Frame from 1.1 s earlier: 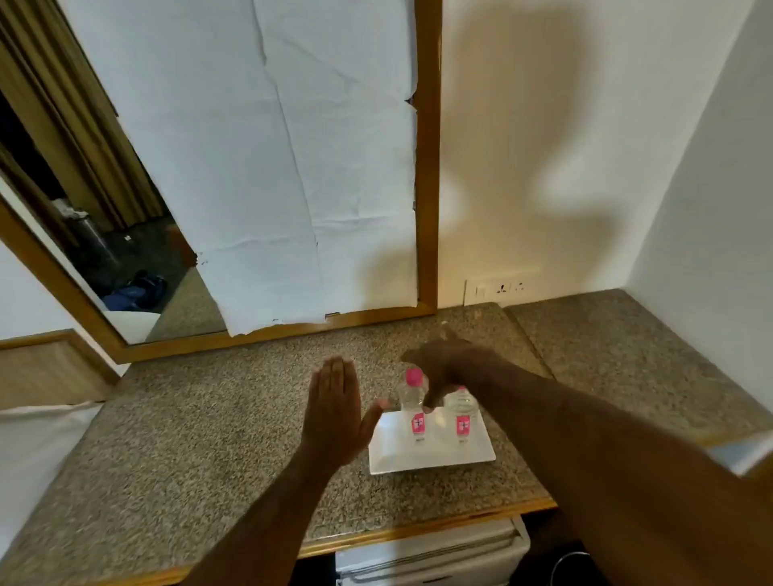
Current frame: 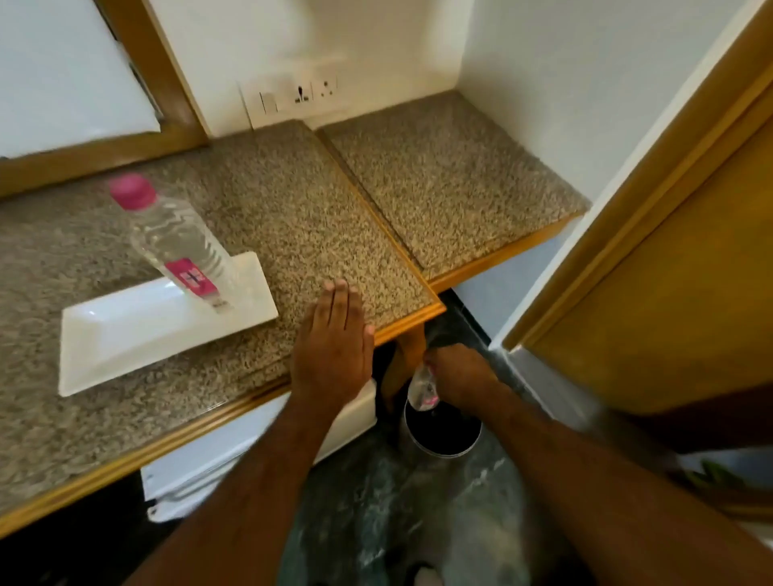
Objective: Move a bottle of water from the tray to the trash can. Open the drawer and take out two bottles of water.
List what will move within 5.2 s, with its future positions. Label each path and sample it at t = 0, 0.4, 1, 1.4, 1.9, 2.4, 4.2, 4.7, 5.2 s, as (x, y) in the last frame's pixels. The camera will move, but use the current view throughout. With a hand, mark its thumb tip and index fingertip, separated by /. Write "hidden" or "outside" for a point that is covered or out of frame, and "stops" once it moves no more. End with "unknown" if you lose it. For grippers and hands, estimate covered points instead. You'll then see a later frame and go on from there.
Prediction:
clear water bottle with pink cap: (423, 388) (425, 416) hidden hidden hidden hidden hidden hidden hidden
white mini fridge door: (329, 435) (329, 435) (329, 435) (334, 434) (335, 434) (333, 440) (411, 513) stops
clear water bottle with pink cap: hidden hidden hidden hidden hidden hidden (352, 459) (328, 474) (326, 501)
clear water bottle with pink cap: hidden hidden hidden hidden hidden hidden hidden (341, 489) (419, 488)
left hand: (366, 326)/(350, 296) (364, 322)/(346, 292) (282, 466)/(285, 423) (182, 511)/(176, 484) (191, 515)/(184, 485) (198, 561)/(199, 534) (353, 456)/(351, 457) (323, 487)/(324, 463) (320, 497)/(307, 488)
right hand: (436, 385)/(429, 371) (430, 413)/(428, 396) (343, 451)/(338, 436) (260, 495)/(255, 465) (232, 479)/(236, 463) (238, 504)/(246, 495) (348, 488)/(371, 461) (333, 497)/(346, 479) (432, 499)/(416, 464)

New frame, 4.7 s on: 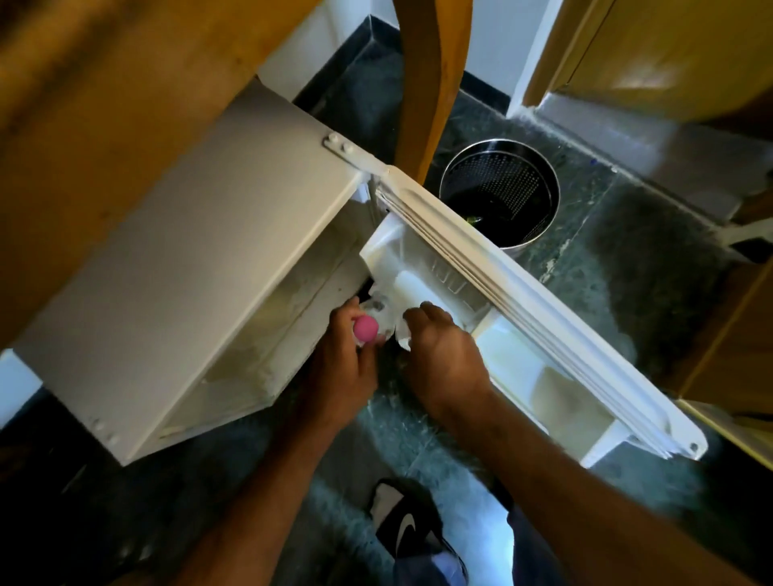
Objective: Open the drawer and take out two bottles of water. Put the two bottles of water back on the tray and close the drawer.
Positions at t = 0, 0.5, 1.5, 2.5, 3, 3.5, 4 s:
white mini fridge door: (525, 324) (525, 324) (344, 353) hidden hidden hidden hidden
clear water bottle with pink cap: (376, 323) (408, 340) (189, 527) hidden hidden hidden hidden
clear water bottle with pink cap: (405, 332) (589, 239) (393, 401) hidden hidden hidden hidden
left hand: (376, 342)/(363, 311) (390, 338)/(352, 334) (152, 519)/(108, 508) unknown
right hand: (399, 347)/(406, 316) (636, 241)/(560, 199) (361, 381)/(338, 325) unknown

